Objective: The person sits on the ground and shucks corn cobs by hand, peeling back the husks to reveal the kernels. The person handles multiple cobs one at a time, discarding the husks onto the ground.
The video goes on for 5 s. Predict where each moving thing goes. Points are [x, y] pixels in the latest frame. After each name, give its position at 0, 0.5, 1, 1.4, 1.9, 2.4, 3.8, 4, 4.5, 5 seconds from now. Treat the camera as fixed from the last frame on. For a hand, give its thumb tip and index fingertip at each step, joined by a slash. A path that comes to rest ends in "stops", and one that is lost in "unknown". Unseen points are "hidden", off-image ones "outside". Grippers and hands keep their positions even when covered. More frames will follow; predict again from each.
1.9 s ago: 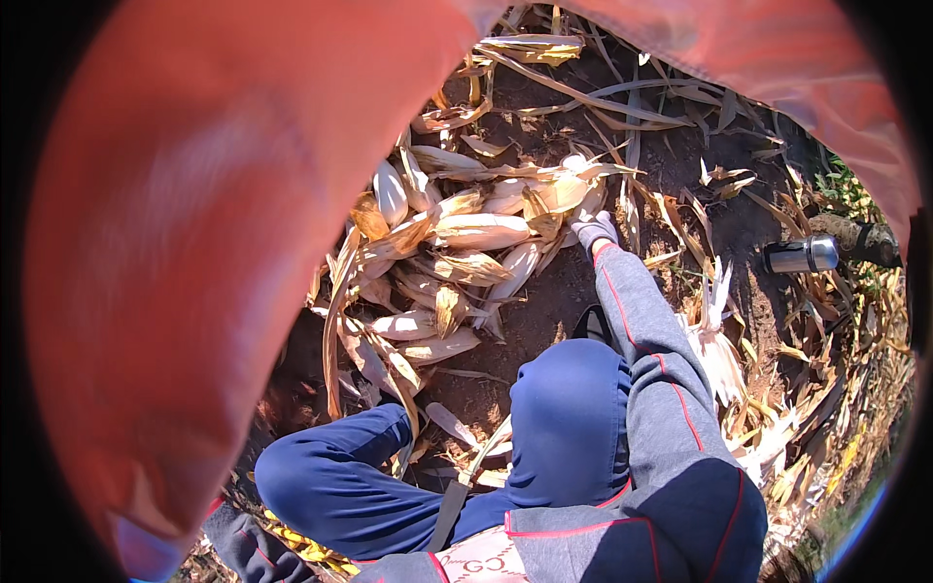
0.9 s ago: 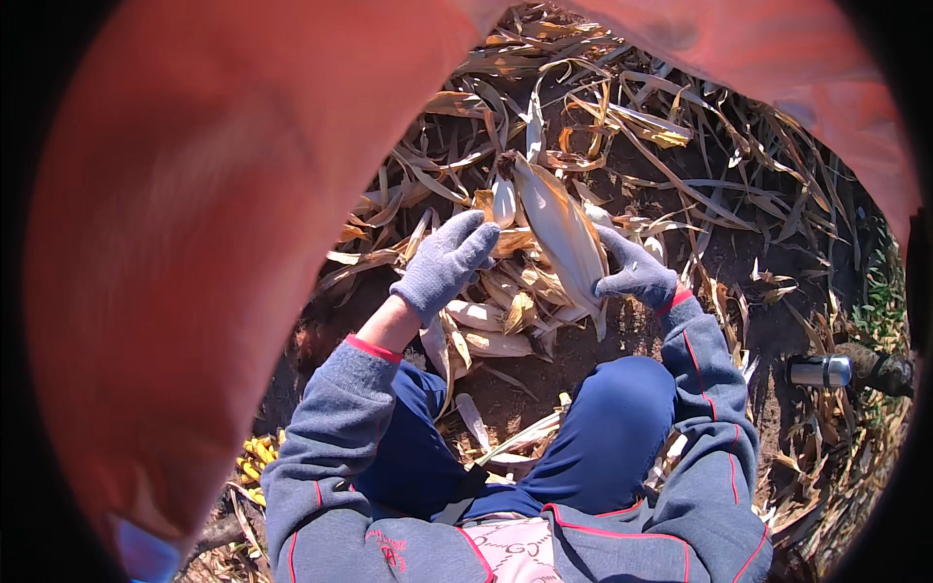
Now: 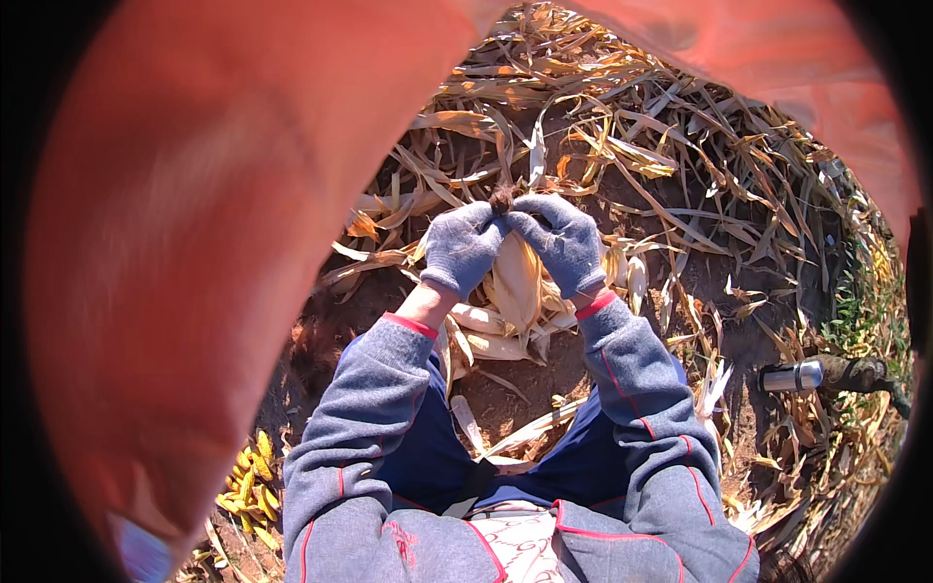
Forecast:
large yellow corn cob: [515, 270] [520, 265] [529, 231] [507, 192] [481, 233] [492, 247] [491, 250] [490, 254] [496, 250] [508, 245]
left hand: [506, 221]/[500, 214] [504, 204]/[503, 218] [485, 183]/[494, 200] [412, 163]/[428, 174] [452, 177]/[456, 185] [487, 193]/[484, 191] [491, 195]/[486, 201] [487, 195]/[482, 205] [499, 196]/[492, 204] [513, 214]/[506, 206]
right hand: [514, 221]/[519, 206] [520, 221]/[521, 218] [586, 200]/[583, 198] [668, 208]/[666, 204] [554, 200]/[557, 192] [496, 232]/[499, 221] [497, 230]/[498, 221] [490, 234]/[496, 223] [514, 219]/[515, 215] [540, 205]/[532, 198]

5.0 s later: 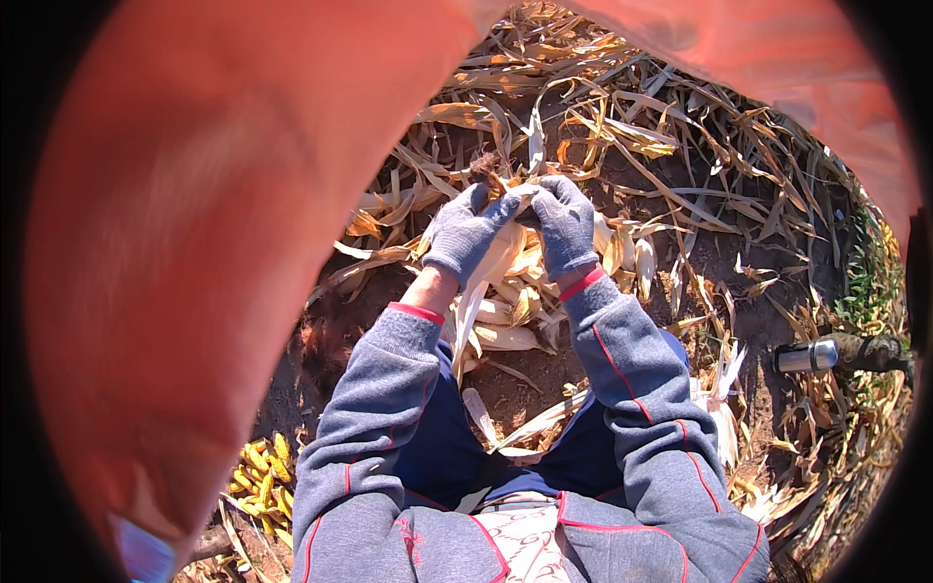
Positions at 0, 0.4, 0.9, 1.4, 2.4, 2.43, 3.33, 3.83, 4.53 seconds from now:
large yellow corn cob: [507, 233] [512, 234] [506, 238] [479, 216] [483, 226] [483, 226] [503, 236] [505, 237] [472, 214]
left hand: [510, 202]/[503, 194] [508, 188]/[510, 191] [498, 197]/[494, 194] [448, 171]/[450, 181] [464, 179]/[470, 195] [467, 179]/[473, 196] [490, 191]/[495, 200] [493, 193]/[497, 202] [413, 172]/[422, 177]
right hand: [537, 191]/[528, 185] [535, 189]/[529, 185] [504, 197]/[520, 210] [518, 200]/[525, 219] [490, 208]/[496, 195] [490, 207]/[497, 195] [514, 204]/[513, 201] [503, 204]/[510, 198] [556, 189]/[549, 195]

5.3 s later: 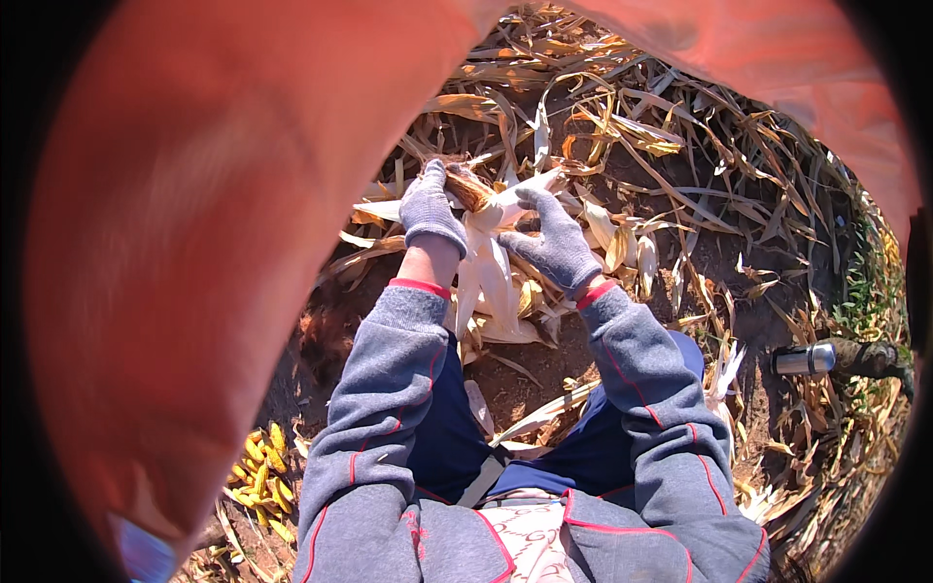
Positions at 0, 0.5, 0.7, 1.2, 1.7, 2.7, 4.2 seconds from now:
large yellow corn cob: [472, 194] [488, 189] [517, 200] [574, 193] [622, 183] [592, 195] [567, 195]
pale corn husk bunch: [493, 248] [507, 248] [491, 261] [519, 221] [567, 206] [541, 229] [516, 204]
reddish-brown corn silk tuft: hidden [464, 172] [486, 185] [411, 195] [372, 235] [311, 325] hidden
left hand: [428, 162]/[437, 166] [438, 161]/[456, 161] [454, 164]/[470, 163] [372, 160]/[387, 164] [339, 206]/[335, 213] [316, 326]/[296, 332] [488, 209]/[485, 211]
right hand: [505, 231]/[524, 194] [516, 208]/[520, 176] [522, 199]/[527, 182] [576, 190]/[580, 164] [618, 173]/[624, 159] [600, 187]/[603, 170] [583, 177]/[592, 166]

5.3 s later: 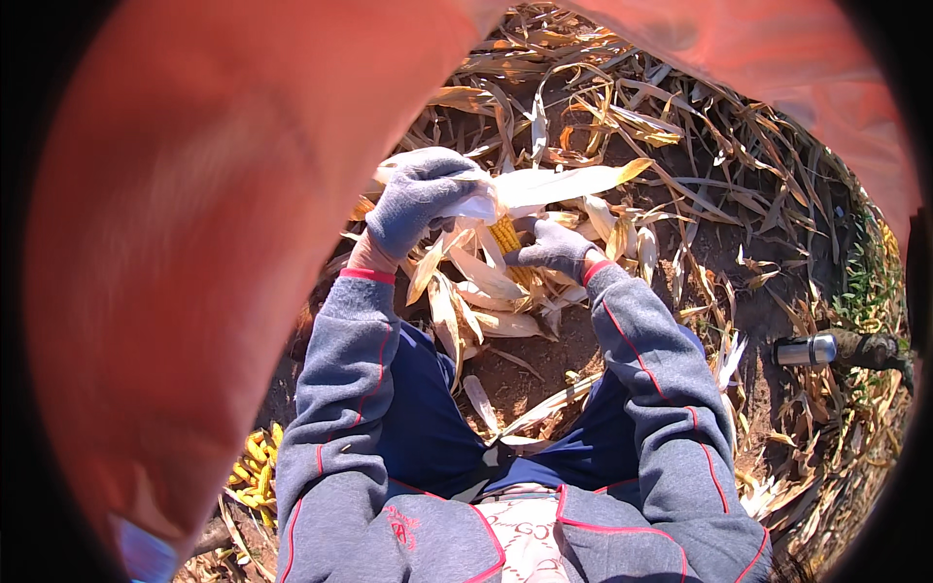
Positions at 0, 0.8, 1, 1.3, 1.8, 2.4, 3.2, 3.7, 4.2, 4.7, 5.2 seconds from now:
large yellow corn cob: [509, 245] [537, 187] [533, 181] [540, 171] [520, 183] [529, 186] [480, 192] [518, 208] [506, 218] [528, 252] [554, 253]
pale corn husk bunch: [488, 197] [521, 109] [509, 106] [521, 94] [486, 125] [506, 138] [450, 133] [502, 134] [522, 154] [546, 155] [583, 142]
left hand: [469, 191]/[475, 175] [522, 215]/[508, 211] [540, 221]/[531, 222] [529, 207]/[522, 211] [501, 201]/[493, 202] [519, 192]/[519, 201] [480, 153]/[488, 154] [519, 170]/[526, 168] [521, 185]/[522, 192] [561, 246]/[549, 213] [577, 276]/[560, 265]
right hand: [511, 261]/[512, 230] [533, 195]/[532, 175] [538, 189]/[540, 164] [539, 187]/[550, 158] [527, 211]/[542, 165] [539, 211]/[553, 164] [515, 222]/[515, 241] [584, 167]/[571, 168] [614, 170]/[618, 159] [538, 194]/[555, 174] [575, 167]/[579, 160]

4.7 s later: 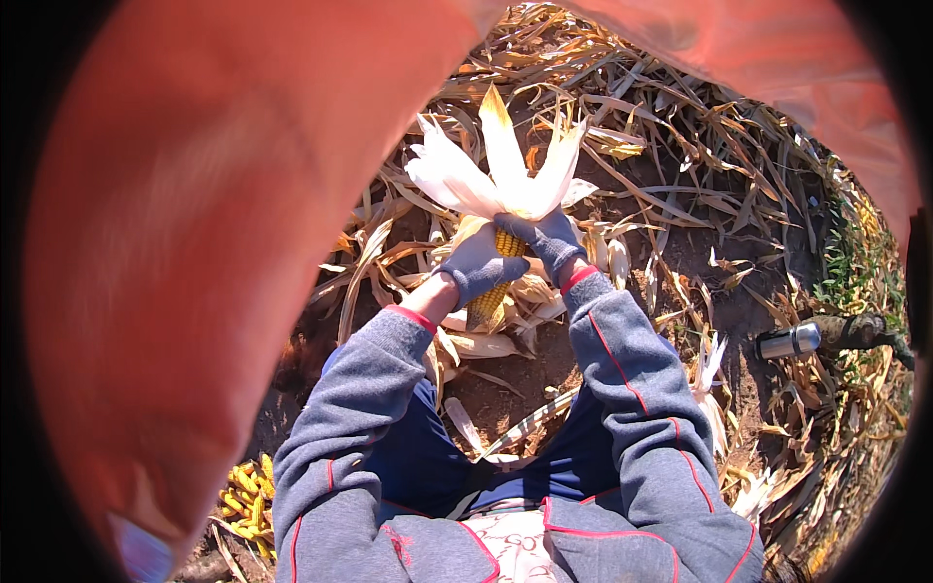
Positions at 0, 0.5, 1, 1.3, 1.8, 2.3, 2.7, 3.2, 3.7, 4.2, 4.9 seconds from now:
large yellow corn cob: [496, 274] [521, 273] [518, 298] [491, 269] [471, 237] [342, 282] hidden hidden hidden hidden hidden
small corn ear in husk: [618, 264] [618, 264] [618, 264] [618, 264] [618, 264] [618, 264] [618, 264] [611, 248] [505, 237] [517, 246] [508, 274]
pale corn husk bunch: [507, 178] [542, 162] [506, 218] [643, 171] [782, 511] hidden hidden hidden hidden hidden hidden
left hand: [527, 265]/[514, 234] [544, 293]/[528, 283] [511, 283]/[527, 257] [490, 298]/[482, 265] [469, 272]/[462, 236] [356, 301]/[345, 293] [277, 461]/[280, 469] [306, 286]/[295, 264] [526, 255]/[513, 235] [531, 261]/[523, 243] [521, 226]/[515, 222]
right hand: [501, 216]/[518, 196] [536, 187]/[541, 180] [526, 220]/[526, 219] [673, 186]/[662, 193] [771, 479]/[761, 478] [628, 298]/[631, 292] [617, 309]/[620, 304] [622, 227]/[625, 236] [562, 173]/[550, 170] [541, 207]/[537, 207] [524, 227]/[529, 222]

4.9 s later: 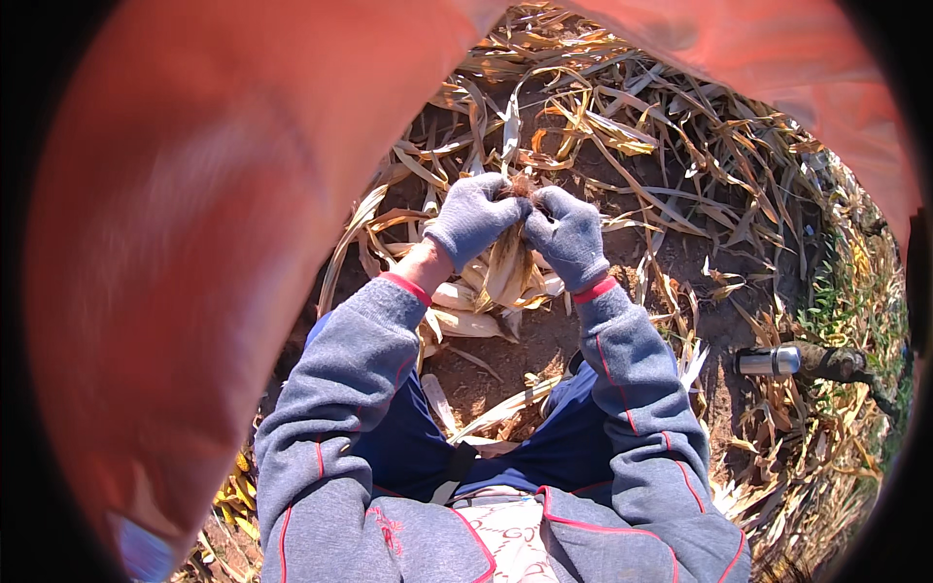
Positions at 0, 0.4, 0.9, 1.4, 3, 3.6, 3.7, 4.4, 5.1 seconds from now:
small corn ear in husk: [507, 255] [505, 251] [508, 244] [497, 192] [506, 221] [485, 218] [488, 219] [504, 210] [504, 221]
left hand: [529, 207]/[521, 203] [525, 199]/[515, 192] [500, 179]/[498, 184] [434, 134]/[439, 140] [491, 161]/[500, 160] [471, 148]/[475, 154] [477, 150]/[481, 155] [487, 161]/[491, 159] [491, 164]/[498, 167]
right hand: [530, 209]/[535, 205] [527, 205]/[524, 204] [558, 187]/[552, 188] [613, 208]/[615, 210] [545, 185]/[540, 184] [560, 190]/[563, 176] [540, 196]/[543, 176] [507, 227]/[507, 200] [526, 184]/[520, 185]

